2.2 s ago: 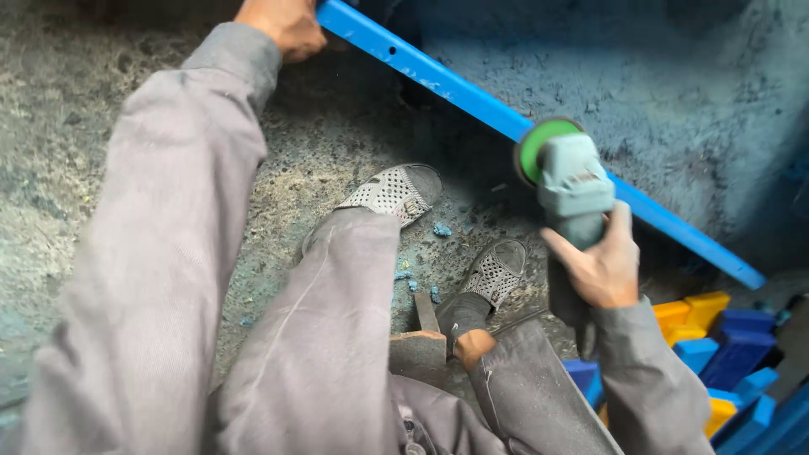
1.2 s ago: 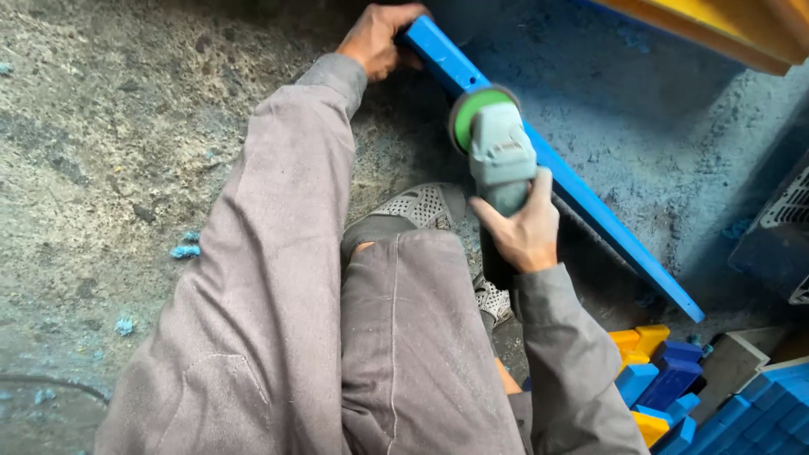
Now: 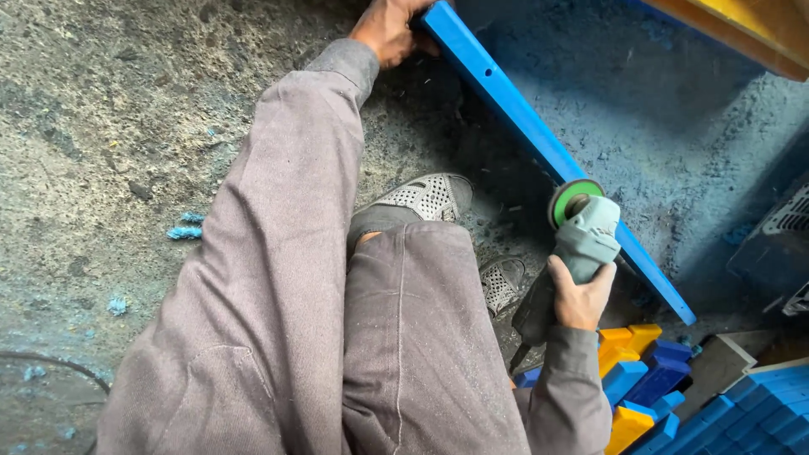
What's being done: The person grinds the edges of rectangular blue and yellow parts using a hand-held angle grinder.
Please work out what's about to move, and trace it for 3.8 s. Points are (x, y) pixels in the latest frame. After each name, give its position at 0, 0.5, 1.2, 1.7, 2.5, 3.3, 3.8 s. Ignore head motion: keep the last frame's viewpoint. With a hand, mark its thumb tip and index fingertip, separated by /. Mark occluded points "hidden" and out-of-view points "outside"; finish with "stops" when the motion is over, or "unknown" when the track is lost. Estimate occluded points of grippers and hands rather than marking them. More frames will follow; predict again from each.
long blue rectangular part: (566, 169) (583, 183) (586, 189) (556, 143) (588, 176) (634, 242) (630, 249)
angle grinder with green disc: (576, 253) (530, 170) (514, 108) (569, 230) (602, 281) outside outside
left hand: (405, 37)/(448, 1) (404, 36)/(451, 6) (409, 33)/(453, 14) (407, 39)/(449, 2) (429, 37)/(462, 17) (512, 137)/(537, 100) (608, 260)/(634, 224)
right hand: (552, 258)/(587, 250) (500, 194)/(548, 175) (481, 143)/(538, 126) (540, 230)/(585, 221) (587, 274)/(619, 277) outside outside

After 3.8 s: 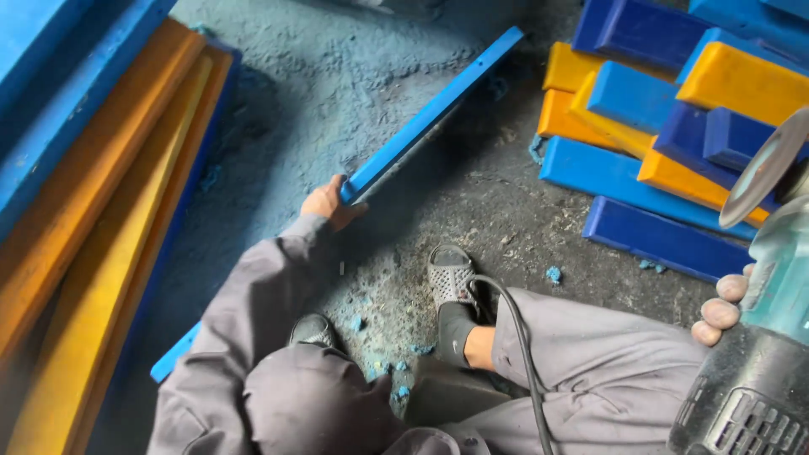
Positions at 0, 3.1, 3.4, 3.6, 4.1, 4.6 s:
long blue rectangular part: (364, 181) (257, 315) (237, 328) (236, 332) (243, 331) (237, 326)
angle grinder with green disc: (765, 310) hidden (522, 165) (458, 197) (434, 215) (446, 209)
left hand: (366, 208)/(342, 180) (259, 337)/(240, 312) (234, 349)/(212, 336) (220, 361)/(202, 345) (219, 361)/(197, 353) (211, 366)/(188, 358)

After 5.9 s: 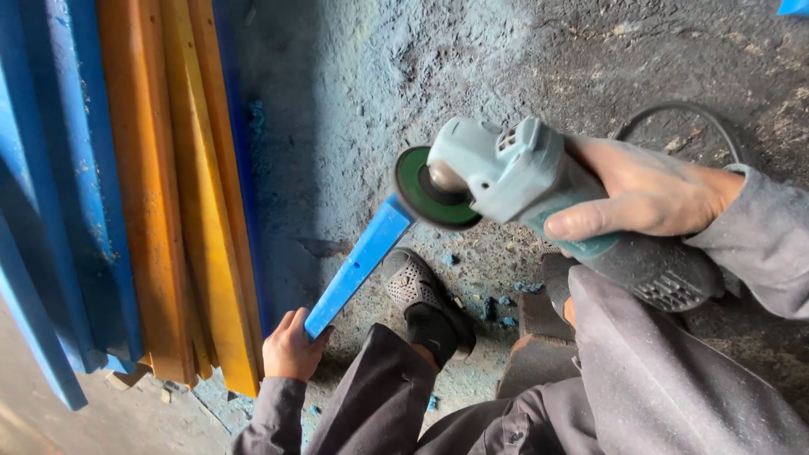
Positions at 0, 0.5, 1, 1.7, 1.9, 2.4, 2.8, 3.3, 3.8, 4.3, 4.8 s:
long blue rectangular part: (339, 293) (339, 289) (367, 225) (396, 187) (390, 199) (389, 198) (388, 197) (391, 186) (389, 201) (384, 210) (381, 206)
angle grinder with green disc: (556, 196) (582, 163) (656, 126) (443, 183) (399, 211) outside outside (425, 166) outside outside (455, 144)
left hand: (332, 329)/(309, 325) (331, 328)/(309, 323) (366, 250)/(348, 236) (384, 225)/(367, 220) (383, 224)/(369, 219) (385, 221)/(367, 221) (385, 220)/(367, 218) (383, 221)/(365, 217) (384, 223)/(367, 220) (385, 224)/(366, 225) (358, 265)/(342, 262)
right hand: (562, 232)/(528, 173) (580, 184)/(554, 144) (642, 170)/(617, 130) (458, 223)/(462, 161) (426, 246)/(417, 191) (619, 10)/outside (590, 23)/outside (450, 204)/(445, 140) outside (585, 43)/outside (477, 191)/(482, 119)

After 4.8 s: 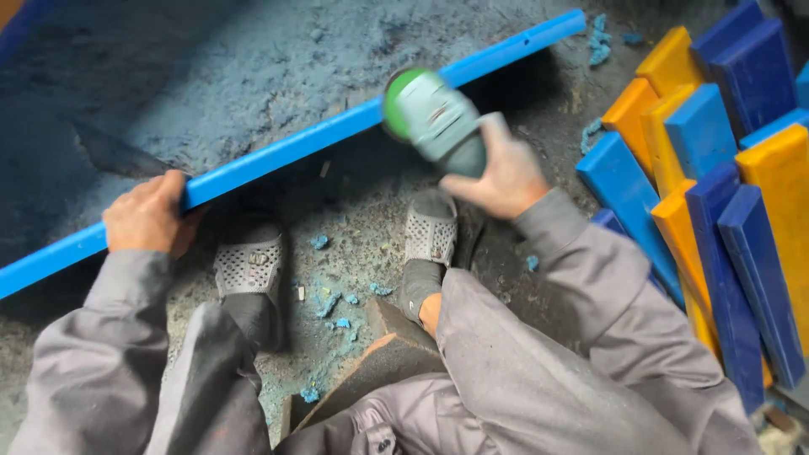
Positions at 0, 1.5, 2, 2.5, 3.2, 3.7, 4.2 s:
long blue rectangular part: (284, 152) (211, 188) (144, 235) (127, 252) (162, 226) (150, 238) (170, 212)
angle grinder with green disc: (445, 133) (436, 169) (222, 271) (40, 337) (420, 179) (32, 325) (372, 196)
left hand: (208, 207)/(185, 193) outside outside outside outside outside outside
right hand: (443, 180)/(477, 127) (411, 186)/(451, 144) (218, 304)/(237, 250) (75, 371)/(51, 315) (396, 198)/(427, 155) (70, 358)/(50, 306) (363, 228)/(381, 176)

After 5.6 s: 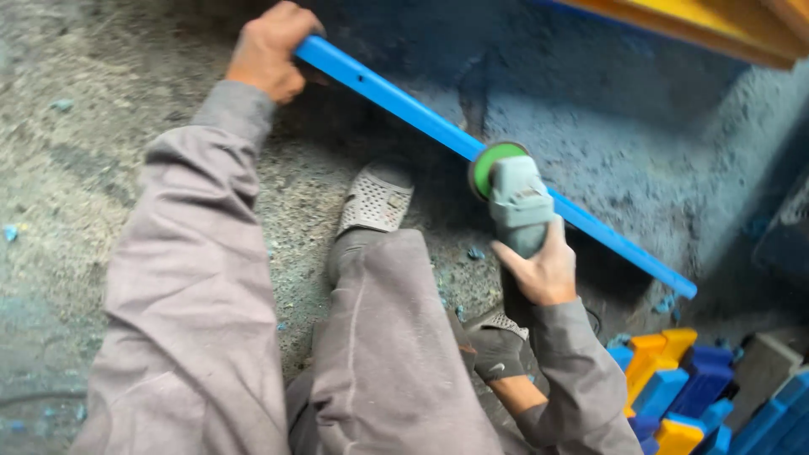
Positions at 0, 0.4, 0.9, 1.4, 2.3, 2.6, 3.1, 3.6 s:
long blue rectangular part: (470, 149) (498, 193) (479, 191) (479, 181) (483, 173) (497, 187) (482, 169) (507, 171)
angle grinder with green disc: (518, 221) (415, 155) (393, 146) (386, 172) (355, 110) (382, 124) (464, 179) (473, 168)
left hand: (313, 68)/(312, 38) (300, 68)/(305, 47) (310, 80)/(293, 21) (315, 82)/(298, 21) (318, 68)/(302, 19) (316, 74)/(303, 19) (314, 78)/(304, 20) (306, 66)/(313, 23)
right hand: (498, 242)/(538, 215) (396, 199)/(434, 155) (375, 186)/(412, 139) (369, 207)/(394, 154) (339, 154)/(375, 102) (364, 168)/(399, 116) (442, 209)/(481, 170) (454, 202)/(493, 159)

